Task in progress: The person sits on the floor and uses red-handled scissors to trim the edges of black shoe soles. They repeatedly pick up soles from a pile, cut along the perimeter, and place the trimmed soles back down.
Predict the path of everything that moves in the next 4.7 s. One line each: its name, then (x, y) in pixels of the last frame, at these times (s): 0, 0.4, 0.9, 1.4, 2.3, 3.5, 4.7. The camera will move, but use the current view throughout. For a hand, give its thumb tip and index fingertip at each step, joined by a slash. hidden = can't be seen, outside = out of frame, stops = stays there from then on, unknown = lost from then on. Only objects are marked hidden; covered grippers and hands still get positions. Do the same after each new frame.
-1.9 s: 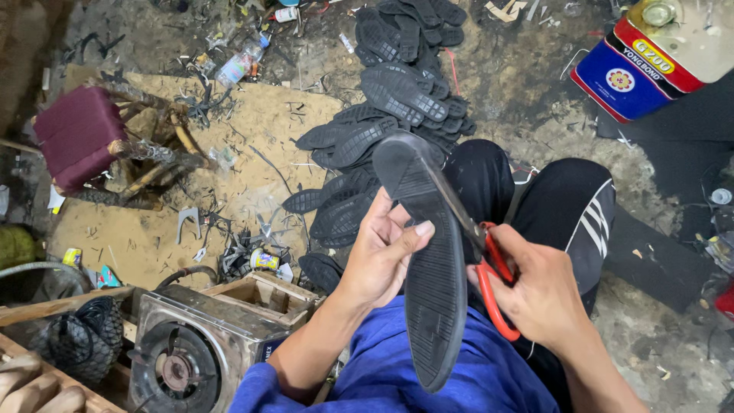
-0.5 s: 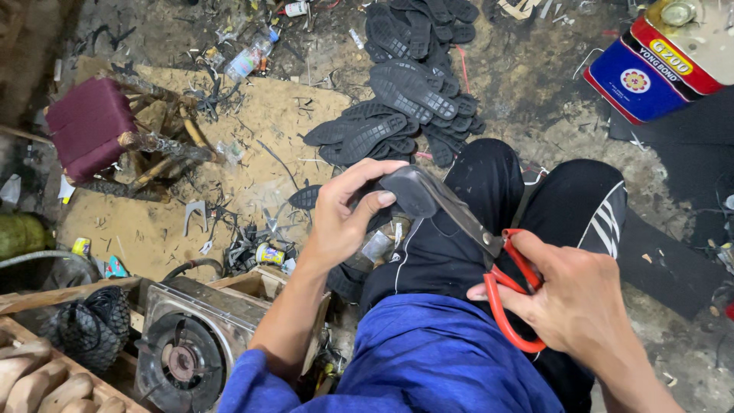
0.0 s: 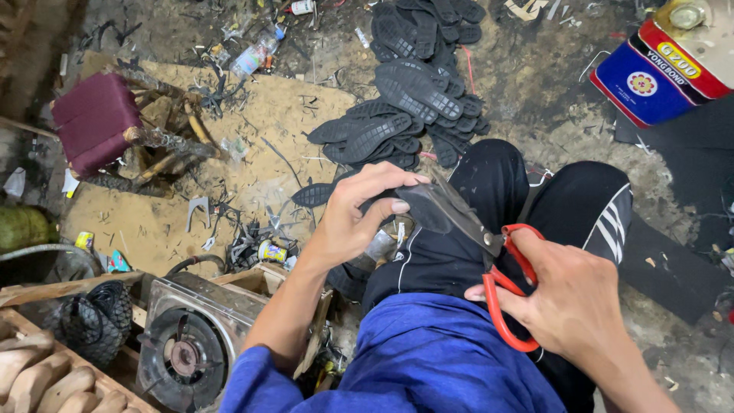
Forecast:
red-handled scissors: (491, 243) (501, 257) (525, 245) (519, 240) (485, 247) (501, 242) (522, 255)
black rubber shoe sole: (420, 209) (404, 209) (405, 203) (354, 128) (368, 141) (350, 146) (330, 268)
left hand: (399, 208)/(418, 183) (385, 207)/(393, 128) (383, 211)/(392, 143) (389, 193)/(377, 144) (398, 199)/(385, 153) (376, 186)/(363, 135) (378, 187)/(383, 208)
right hand: (462, 293)/(513, 246) (487, 312)/(521, 258) (525, 280)/(539, 255) (504, 265)/(513, 266) (471, 281)/(498, 258) (487, 264)/(493, 264) (508, 273)/(509, 281)

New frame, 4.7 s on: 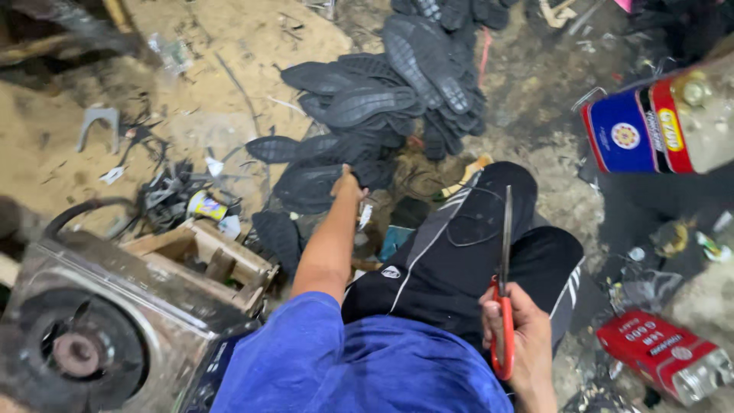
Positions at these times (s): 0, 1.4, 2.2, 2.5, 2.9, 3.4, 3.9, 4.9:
red-handled scissors: (502, 285) (475, 282) (479, 298) (482, 304) (484, 298) (483, 288) (486, 287) (502, 294)
black rubber shoe sole: (321, 186) (368, 170) (420, 168) (420, 176) (429, 194) (448, 218) (443, 228) (439, 230)
left hand: (349, 157)/(347, 179) (374, 175)/(374, 160) (438, 220)/(430, 187) (441, 223)/(441, 185) (453, 240)/(458, 185) (458, 261)/(466, 222) (462, 252)/(474, 204) (441, 209)/(449, 171)
right hand: (487, 300)/(482, 304) (453, 305)/(462, 305) (454, 329)/(487, 312) (454, 346)/(481, 331) (468, 326)/(485, 302) (476, 316)/(491, 309) (473, 316)/(498, 281) (470, 326)/(483, 312)

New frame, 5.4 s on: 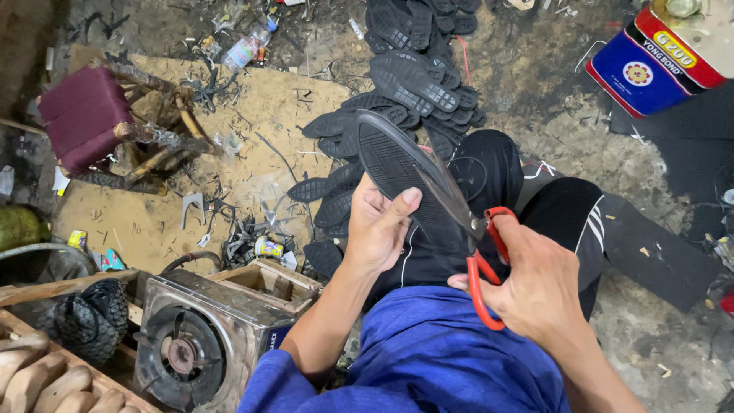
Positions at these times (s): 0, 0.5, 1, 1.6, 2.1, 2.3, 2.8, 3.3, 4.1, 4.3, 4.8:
red-handled scissors: (476, 231) (485, 240) (486, 240) (485, 231) (493, 234) (500, 242) (493, 246) (515, 268) (518, 283) (515, 277) (501, 258)
black rubber shoe sole: (411, 189) (406, 184) (417, 201) (428, 211) (421, 218) (414, 217) (411, 216) (419, 222) (452, 216) (448, 195) (419, 155)
left hand: (417, 194)/(410, 154) (400, 182)/(394, 142) (413, 195)/(407, 166) (419, 204)/(418, 173) (417, 214)/(424, 186) (410, 216)/(423, 190) (405, 218)/(418, 196) (411, 228)/(437, 179) (448, 224)/(457, 215) (451, 210)/(447, 186) (445, 207)/(423, 156)
right hand: (450, 281)/(491, 223) (463, 284)/(497, 253) (460, 282)/(495, 251) (457, 275)/(496, 238) (473, 287)/(504, 227) (478, 295)/(508, 243) (472, 306)/(503, 239) (515, 321)/(543, 279) (517, 318)/(536, 325) (504, 311)/(530, 316) (481, 301)/(516, 283)

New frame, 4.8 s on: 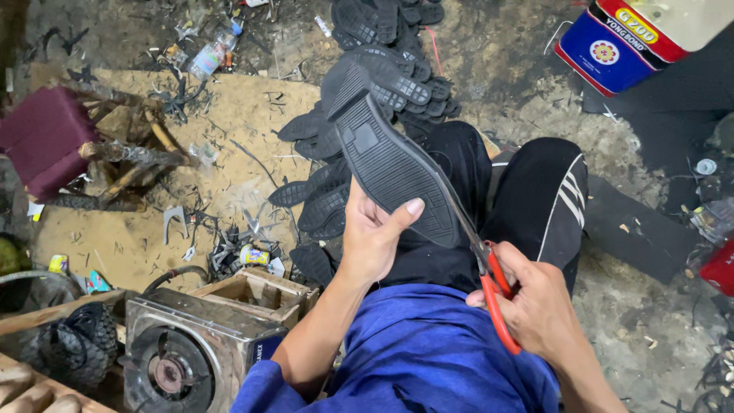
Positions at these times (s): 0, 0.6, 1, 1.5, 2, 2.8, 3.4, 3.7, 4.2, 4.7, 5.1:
red-handled scissors: (479, 250) (475, 250) (475, 254) (478, 254) (476, 257) (483, 260) (480, 235) (484, 248) (473, 245) (482, 232) (493, 244)
black rubber shoe sole: (388, 155) (388, 156) (392, 157) (408, 165) (397, 172) (424, 210) (443, 234) (427, 224) (424, 215) (413, 215) (400, 202)
left hand: (417, 205)/(392, 155) (414, 207)/(395, 156) (415, 213)/(400, 158) (420, 225)/(414, 168) (390, 185)/(400, 157) (411, 199)/(399, 162) (419, 211)/(408, 165) (375, 176)/(396, 161) (401, 203)/(413, 183) (402, 208)/(414, 184) (378, 201)/(402, 172)
right hand: (462, 295)/(496, 274) (458, 295)/(490, 274) (461, 300)/(493, 282) (462, 296)/(489, 279) (470, 294)/(484, 292) (468, 275)/(477, 272) (469, 270)/(474, 258) (473, 271)/(482, 275) (457, 295)/(474, 244) (453, 281)/(498, 239) (481, 289)/(509, 233)

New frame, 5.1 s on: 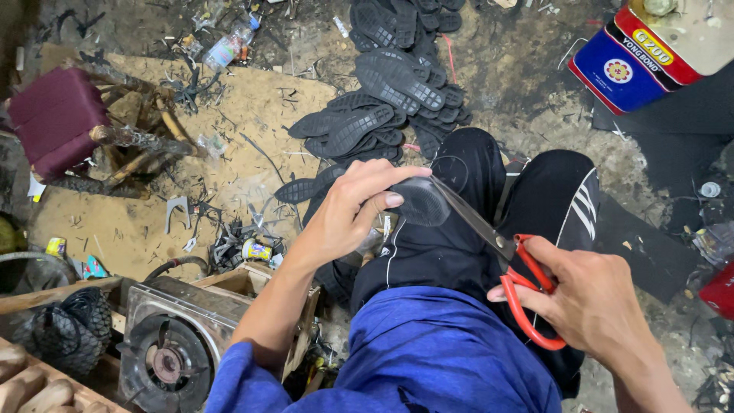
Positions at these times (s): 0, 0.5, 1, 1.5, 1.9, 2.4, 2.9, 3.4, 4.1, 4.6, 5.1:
red-handled scissors: (505, 250) (497, 245) (504, 226) (468, 230) (467, 235) (472, 244) (468, 242) (490, 212) (645, 125) (562, 234) (534, 225)
black rubber shoe sole: (417, 202) (414, 209) (380, 141) (369, 165) (371, 157) (351, 129) (354, 128) (324, 179) (317, 261) (310, 257) (310, 257)
black rubber shoe sole: (320, 208) (320, 208) (320, 208) (320, 208) (320, 208) (320, 208) (320, 208) (320, 208) (320, 208) (286, 157) (297, 150)
left hand: (395, 200)/(422, 173) (394, 211)/(414, 188) (393, 189)/(400, 160) (395, 189)/(395, 164) (393, 194)/(384, 156) (386, 185)/(377, 145) (387, 188)/(379, 146) (335, 190)/(334, 171) (353, 236)/(342, 225) (360, 176)/(352, 180) (367, 192)/(349, 189)
right hand: (490, 294)/(521, 241) (487, 287)/(513, 245) (489, 266)/(513, 249) (444, 275)/(486, 226) (439, 281)/(483, 238) (450, 288)/(479, 252) (450, 282)/(483, 244) (473, 241)/(499, 226) (610, 124)/(638, 107) (523, 250)/(536, 244) (500, 241)/(510, 236)

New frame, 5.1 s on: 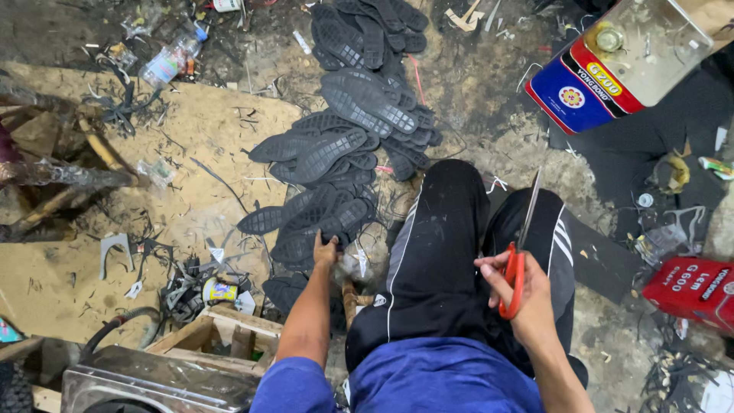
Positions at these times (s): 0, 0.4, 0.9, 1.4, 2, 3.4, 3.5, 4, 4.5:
red-handled scissors: (518, 250) (494, 253) (476, 271) (484, 290) (481, 301) (469, 280) (470, 277) stops
black rubber shoe sole: (321, 229) (327, 222) (394, 203) (498, 221) (552, 262) (612, 392) (629, 412) (620, 412) outside
left hand: (340, 216)/(319, 212) (318, 226)/(297, 234) (380, 212)/(370, 174) (409, 217)/(372, 149) (404, 223)/(387, 170) (413, 246)/(396, 192) (420, 252)/(403, 194) stops
right hand: (487, 268)/(495, 261) (467, 275)/(472, 272) (466, 299)/(478, 294) (468, 332)/(491, 288) (473, 332)/(491, 310) (469, 309)/(479, 267) (466, 308)/(479, 267) (458, 311)/(483, 265) (460, 312)/(486, 271)

